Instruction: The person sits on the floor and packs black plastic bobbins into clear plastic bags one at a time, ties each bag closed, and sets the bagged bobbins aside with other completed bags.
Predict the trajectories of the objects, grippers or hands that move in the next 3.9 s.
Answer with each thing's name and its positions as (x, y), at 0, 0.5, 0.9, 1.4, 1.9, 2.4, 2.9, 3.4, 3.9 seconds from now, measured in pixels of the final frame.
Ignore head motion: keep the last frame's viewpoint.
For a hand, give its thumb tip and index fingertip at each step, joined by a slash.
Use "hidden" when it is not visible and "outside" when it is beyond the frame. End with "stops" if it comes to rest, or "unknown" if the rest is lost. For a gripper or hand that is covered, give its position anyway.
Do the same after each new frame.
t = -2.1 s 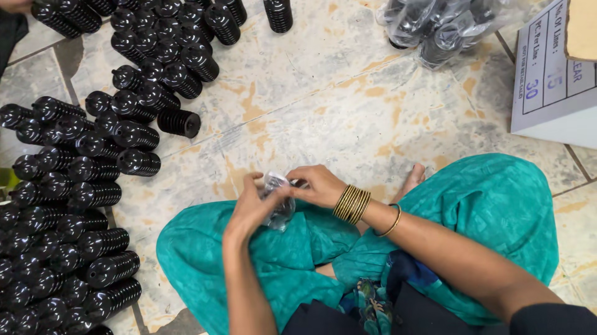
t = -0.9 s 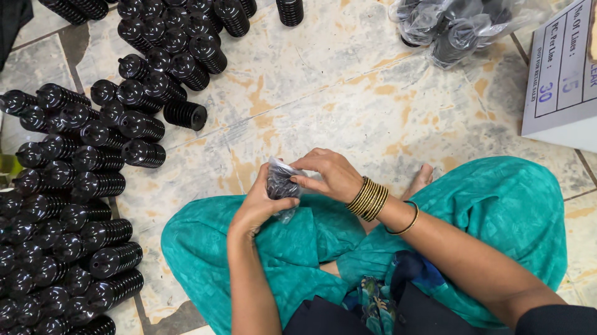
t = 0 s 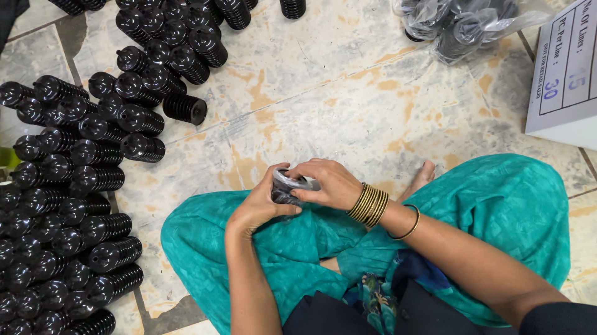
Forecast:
black bobbin in clear plastic bag: (288, 190) (284, 196) (296, 178) (302, 179) (307, 168) (298, 168) (314, 149) (307, 145) (309, 142)
left hand: (300, 213)/(291, 165) (286, 189)/(281, 169) (281, 173)/(279, 174) (299, 183)/(294, 176) (286, 177)/(282, 175) (297, 156)/(292, 148) (288, 143)/(290, 143) (277, 153)/(277, 153) (283, 160)/(283, 162)
right hand: (296, 195)/(290, 178) (299, 188)/(298, 183) (308, 174)/(303, 165) (309, 174)/(310, 162) (323, 147)/(316, 132) (302, 186)/(299, 150) (309, 157)/(306, 130) (312, 145)/(309, 128) (315, 139)/(313, 127)

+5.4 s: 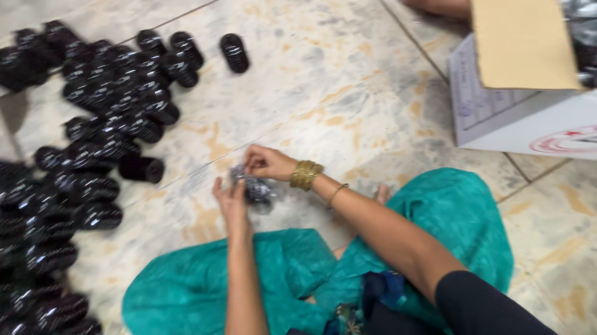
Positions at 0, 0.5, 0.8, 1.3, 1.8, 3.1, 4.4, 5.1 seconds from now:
black bobbin in clear plastic bag: (256, 189) (268, 199) (270, 206) (272, 215) (273, 216) (261, 232) (269, 232) (272, 239)
left hand: (240, 180)/(217, 177) (247, 185)/(245, 175) (255, 192)/(249, 179) (254, 190)/(253, 189) (269, 215)/(252, 198) (262, 227)/(255, 205) (252, 252)/(248, 228) (260, 244)/(255, 241)
right hand: (246, 173)/(242, 164) (259, 179)/(255, 168) (266, 194)/(263, 179) (271, 207)/(267, 195) (270, 217)/(269, 199) (271, 229)/(265, 223) (279, 213)/(264, 202) (290, 248)/(274, 214)

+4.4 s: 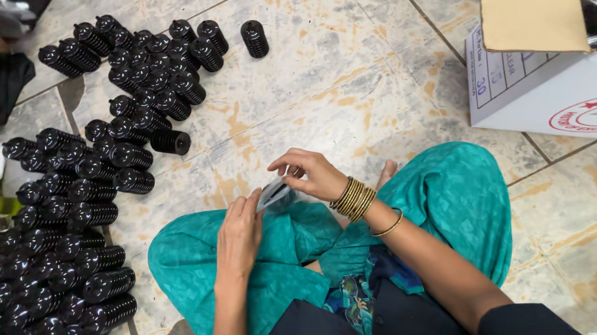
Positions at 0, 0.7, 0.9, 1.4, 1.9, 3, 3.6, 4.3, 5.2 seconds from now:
black bobbin in clear plastic bag: (277, 196) (279, 201) (281, 202) (285, 201) (312, 225) hidden (308, 212) (294, 204) (294, 198)
left hand: (261, 213)/(258, 191) (268, 205)/(263, 202) (270, 201)/(267, 198) (270, 204)/(273, 198) (273, 218)/(273, 212) (284, 193)/(292, 195) (291, 195)/(294, 197) (287, 195)/(282, 193) (281, 188)/(285, 187)
right hand: (287, 180)/(274, 169) (295, 210)/(282, 179) (302, 197)/(303, 193) (310, 197)/(305, 187) (333, 199)/(330, 203) (296, 216)/(292, 211) (296, 186)/(292, 181) (296, 201)/(293, 193) (293, 202)/(299, 190)

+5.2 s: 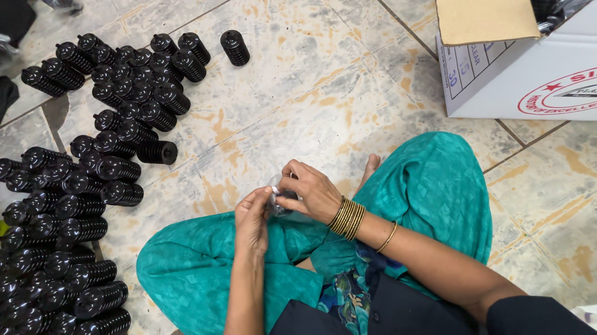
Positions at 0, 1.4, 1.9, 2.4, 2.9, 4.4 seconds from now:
black bobbin in clear plastic bag: (282, 198) (282, 196) (278, 194) (293, 214) (290, 215) (285, 208)
left hand: (269, 191)/(273, 189) (277, 193)/(277, 194) (265, 193)/(269, 196) (279, 199)/(281, 200) (275, 202)/(272, 202) (276, 193)/(277, 193)
right hand: (281, 202)/(285, 190) (288, 197)/(289, 193) (297, 203)/(295, 199) (284, 191)/(285, 189) (283, 203)/(275, 187) (286, 198)/(286, 190)

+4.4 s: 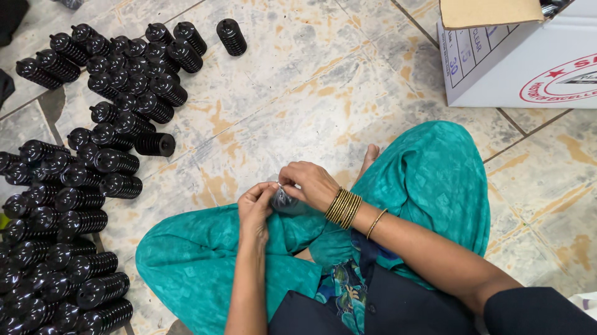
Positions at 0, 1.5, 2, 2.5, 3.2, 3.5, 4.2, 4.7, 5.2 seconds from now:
black bobbin in clear plastic bag: (285, 199) (397, 63) hidden hidden hidden hidden hidden hidden hidden
left hand: (275, 185)/(277, 185) (318, 170)/(318, 168) (343, 187)/(343, 184) (327, 248)/(326, 245) (301, 282)/(278, 283) (339, 263)/(334, 262) (34, 323)/(60, 274) (139, 276)/(142, 273) (191, 235)/(182, 234)
right hand: (285, 190)/(285, 182) (390, 87)/(416, 41) unknown

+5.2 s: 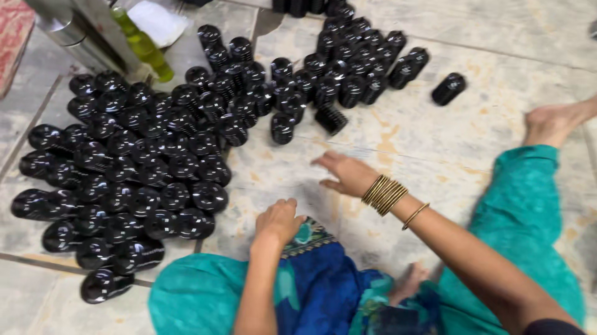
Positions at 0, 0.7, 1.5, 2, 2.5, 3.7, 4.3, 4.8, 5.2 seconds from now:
black ribbed plastic bobbin: (282, 128) (283, 182) (289, 180) stops
black ribbed plastic bobbin: (330, 119) (330, 119) (325, 167) stops
stack of clear plastic bags: hidden hidden hidden hidden (303, 28) (396, 166) (400, 184) stops
left hand: (304, 219)/(292, 210) (263, 192)/(257, 182) (285, 187)/(270, 182) (279, 183)/(264, 176) (271, 186)/(256, 179) (286, 173)/(284, 168) (376, 211)/(362, 211) (354, 204)/(349, 204) (358, 202)/(351, 207)
right hand: (321, 185)/(312, 164) (286, 194)/(280, 164) (342, 185)/(353, 171) (311, 86)/(343, 41) (317, 17)/(326, 10) (365, 162)/(364, 159) (400, 207)/(400, 199) (381, 210)/(384, 206) (374, 212)/(375, 209)

